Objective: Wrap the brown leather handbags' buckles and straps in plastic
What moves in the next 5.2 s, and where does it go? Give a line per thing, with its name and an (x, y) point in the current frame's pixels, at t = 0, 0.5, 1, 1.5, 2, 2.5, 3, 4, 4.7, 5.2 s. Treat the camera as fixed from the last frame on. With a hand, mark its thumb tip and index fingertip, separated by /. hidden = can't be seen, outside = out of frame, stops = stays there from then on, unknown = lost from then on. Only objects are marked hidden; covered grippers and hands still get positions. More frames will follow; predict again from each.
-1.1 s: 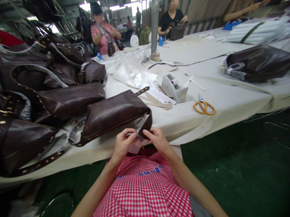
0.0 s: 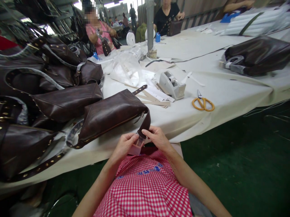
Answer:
clear plastic sleeve: (137, 145) (142, 143) (146, 143) (146, 143) (146, 143) (146, 143) (144, 144) (142, 153) (146, 160) (144, 159)
left hand: (140, 135)/(142, 140) (147, 131)/(144, 131) (150, 131)/(146, 132) (149, 131)/(145, 133) (149, 131)/(146, 131) (149, 131)/(144, 133) (149, 130)/(143, 134) (149, 135)/(152, 131) (148, 132)/(149, 135) (148, 134)/(150, 137)
right hand: (142, 131)/(142, 135) (152, 129)/(152, 133) (156, 136)/(154, 139) (154, 136)/(153, 139) (154, 137)/(152, 139) (154, 135)/(154, 138) (154, 135)/(153, 136) (154, 132)/(154, 135) (152, 133)/(153, 127) (153, 132)/(151, 131)

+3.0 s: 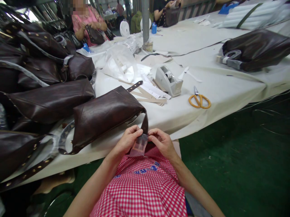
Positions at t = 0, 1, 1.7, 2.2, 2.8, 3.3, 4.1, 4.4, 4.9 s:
brown leather handbag with studded strap: (107, 113) (106, 113) (103, 117) (103, 117) (104, 116) (103, 115) (85, 113) (67, 117) (69, 117)
clear plastic sleeve: (139, 146) (137, 155) (142, 164) (139, 163) (138, 163) (140, 160) (100, 116) (101, 90) (104, 89)
left hand: (145, 131)/(138, 135) (144, 137)/(147, 133) (143, 134)/(144, 137) (143, 136)/(146, 139) (143, 137)/(146, 140) (139, 130)/(140, 133) (107, 111)/(109, 114) (109, 95)/(114, 94) (112, 88)/(121, 87)
right hand: (150, 136)/(149, 137) (150, 132)/(150, 136) (148, 134)/(148, 127) (148, 133)/(147, 132) (150, 135)/(146, 134) (147, 135)/(143, 134) (123, 110)/(125, 115) (121, 99)/(123, 106) (119, 93)/(120, 100)

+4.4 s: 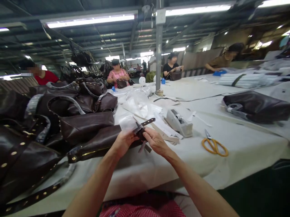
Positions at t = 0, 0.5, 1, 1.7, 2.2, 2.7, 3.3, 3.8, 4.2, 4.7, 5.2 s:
clear plastic sleeve: (130, 124) (131, 124) (128, 118) (136, 116) stops
left hand: (136, 130)/(138, 128) (139, 125)/(144, 124) (139, 123)/(143, 124) (142, 122)/(144, 129) (143, 121)/(144, 127) (144, 122)/(145, 129) (145, 122)/(145, 129) (146, 122)/(147, 131) (147, 122)/(147, 130) (146, 126)/(146, 127) (143, 126)/(143, 129)
right hand: (143, 133)/(143, 139) (142, 128)/(141, 133) (143, 126)/(142, 129) (143, 119)/(145, 122) (146, 119)/(144, 121) (144, 120)/(146, 123) (145, 120)/(145, 122) (146, 121)/(147, 124) (146, 121)/(147, 123) (144, 122)/(147, 126) (143, 123)/(144, 127)

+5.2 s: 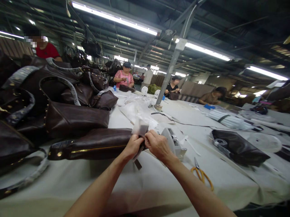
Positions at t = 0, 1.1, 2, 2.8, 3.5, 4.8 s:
brown leather handbag with studded strap: (94, 145) (97, 144) (115, 159) (117, 159) (114, 157) (105, 156)
clear plastic sleeve: (141, 127) (152, 130) outside (140, 210) (151, 203) (148, 196)
left hand: (145, 139)/(144, 142) (149, 138)/(146, 135) (144, 196)/(146, 199) (147, 192)/(149, 198) (151, 168)/(150, 173) (141, 168)/(143, 167)
right hand: (146, 137)/(146, 140) (153, 139)/(153, 138) (154, 207)/(148, 207) (157, 200)/(155, 197) (160, 176)/(161, 180) (143, 164)/(143, 165)

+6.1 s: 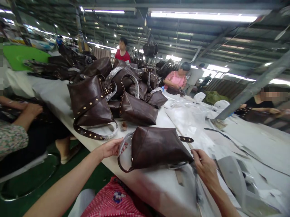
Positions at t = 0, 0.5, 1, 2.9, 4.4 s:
brown leather handbag with studded strap: (158, 146) (158, 150) (157, 152) (164, 144) (158, 143)
clear plastic sleeve: (198, 190) (194, 195) stops
yellow-handled scissors: outside outside outside hidden (176, 177)
left hand: (127, 137)/(126, 144) (145, 143)/(150, 142) (121, 189)/(126, 200) (146, 180)/(151, 172) (150, 176)/(148, 193)
right hand: (192, 152)/(190, 152) (184, 107)/(162, 112) outside unknown

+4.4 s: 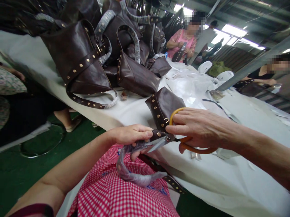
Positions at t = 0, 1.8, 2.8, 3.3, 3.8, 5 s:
brown leather handbag with studded strap: (166, 105) (170, 119) (182, 96) (190, 94) (180, 112) (182, 113)
yellow-handled scissors: (178, 136) (263, 187) (256, 186) stops
left hand: (156, 135)/(153, 148) (158, 145)/(152, 152) (133, 138)/(138, 132) (136, 123)/(134, 126) unknown
right hand: (175, 143)/(174, 135) (262, 184)/(268, 190) (168, 103)/(165, 104) (165, 100)/(166, 98) (152, 129)/(154, 129) (157, 125)/(153, 119)

